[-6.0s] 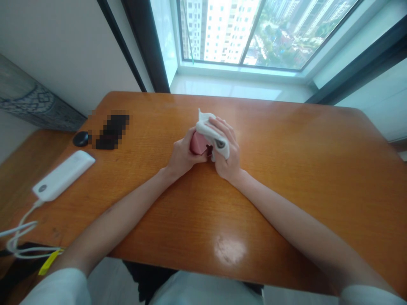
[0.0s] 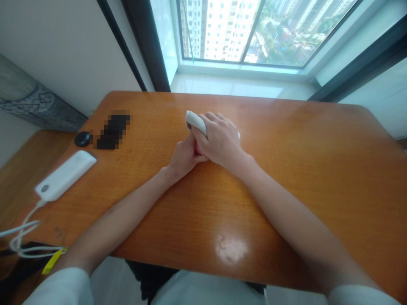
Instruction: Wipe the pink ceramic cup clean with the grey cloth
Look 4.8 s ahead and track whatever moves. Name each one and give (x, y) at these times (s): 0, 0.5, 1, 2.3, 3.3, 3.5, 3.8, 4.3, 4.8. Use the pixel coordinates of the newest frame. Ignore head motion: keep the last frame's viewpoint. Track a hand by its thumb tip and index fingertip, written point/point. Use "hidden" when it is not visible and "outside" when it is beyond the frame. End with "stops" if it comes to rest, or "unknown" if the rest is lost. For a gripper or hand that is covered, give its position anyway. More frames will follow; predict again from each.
light grey cloth: (201, 125) (209, 118) (217, 117) (206, 132) (204, 118) (206, 116) (213, 117) (223, 121) (223, 121)
left hand: (210, 151)/(203, 138) (214, 150)/(204, 130) (209, 152)/(203, 130) unknown
right hand: (193, 126)/(194, 130) (205, 112)/(207, 130) (216, 108)/(212, 123) (186, 141)/(184, 131) (200, 118)/(199, 131) (202, 115)/(203, 131) (209, 111)/(213, 129) (226, 107)/(211, 121) (227, 108)/(213, 119)

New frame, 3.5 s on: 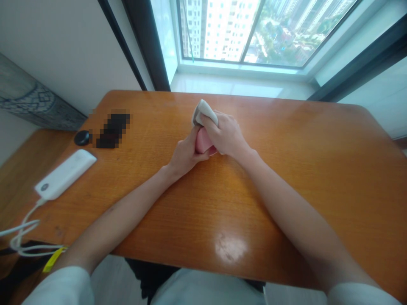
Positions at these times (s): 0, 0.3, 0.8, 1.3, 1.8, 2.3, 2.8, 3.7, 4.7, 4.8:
light grey cloth: (206, 115) (213, 116) (223, 120) (223, 120) (223, 121) (223, 121) (226, 120) (207, 116) (203, 120) (217, 117)
left hand: (216, 149)/(205, 129) (212, 151)/(204, 129) (212, 149)/(204, 128) (200, 139)/(205, 128) (181, 124)/(181, 112) (184, 128)/(176, 106) (207, 143)/(202, 124) (214, 151)/(204, 137) unknown
right hand: (202, 114)/(203, 130) (209, 110)/(213, 128) (226, 106)/(211, 120) (227, 107)/(213, 118) (225, 110)/(213, 117) (225, 108)/(212, 117) (226, 110)/(216, 119) (201, 124)/(195, 119) (198, 125)/(194, 128) (213, 110)/(205, 125)

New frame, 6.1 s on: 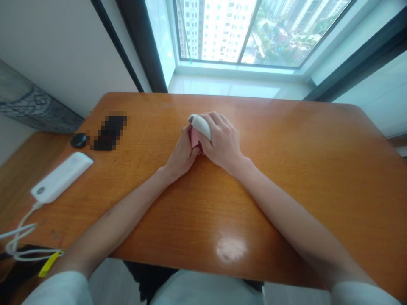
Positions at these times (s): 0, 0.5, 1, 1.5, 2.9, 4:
pink ceramic cup: (197, 138) (198, 137) (199, 136) (201, 135) hidden (186, 139)
light grey cloth: (201, 126) (207, 131) (202, 135) (222, 127) (197, 137) (195, 145)
right hand: (198, 130)/(192, 124) (207, 136)/(200, 122) (197, 151)/(191, 131) (217, 131)/(206, 131) (193, 151)/(186, 115) (192, 161)/(183, 136)

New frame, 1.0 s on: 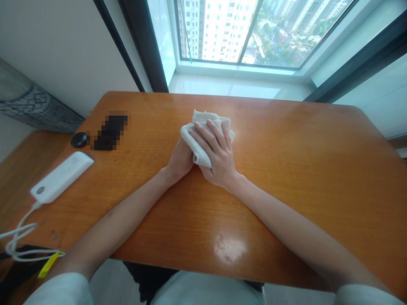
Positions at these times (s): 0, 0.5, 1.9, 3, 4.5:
pink ceramic cup: (201, 136) (202, 136) hidden (188, 139) (186, 135)
light grey cloth: (204, 136) (224, 128) (200, 138) (198, 145) (201, 141)
right hand: (199, 151)/(193, 131) (219, 132)/(208, 132) (195, 152)/(189, 115) (194, 162)/(186, 137) (198, 162)/(193, 135)

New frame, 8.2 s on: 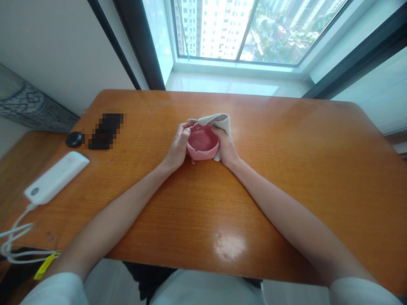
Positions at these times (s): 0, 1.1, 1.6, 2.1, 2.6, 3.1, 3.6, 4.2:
pink ceramic cup: (203, 142) (203, 139) (204, 143) (212, 157) (211, 157) (213, 159) stops
light grey cloth: (219, 127) (224, 128) (220, 130) (246, 127) (223, 133) (246, 131) (247, 125) (229, 136)
left hand: (190, 125)/(194, 125) (188, 126)/(194, 126) (196, 133)/(195, 132) (205, 145)/(208, 143) (198, 146)/(202, 141) (213, 179)/(201, 177) (206, 145)/(208, 146) (215, 129)/(206, 128)
right hand: (212, 125)/(203, 125) (218, 122)/(203, 118) (214, 125)/(205, 127) (255, 117)/(239, 116) (220, 138)/(207, 136) (265, 130)/(247, 120) (282, 115)/(255, 103) (256, 110)/(230, 109)

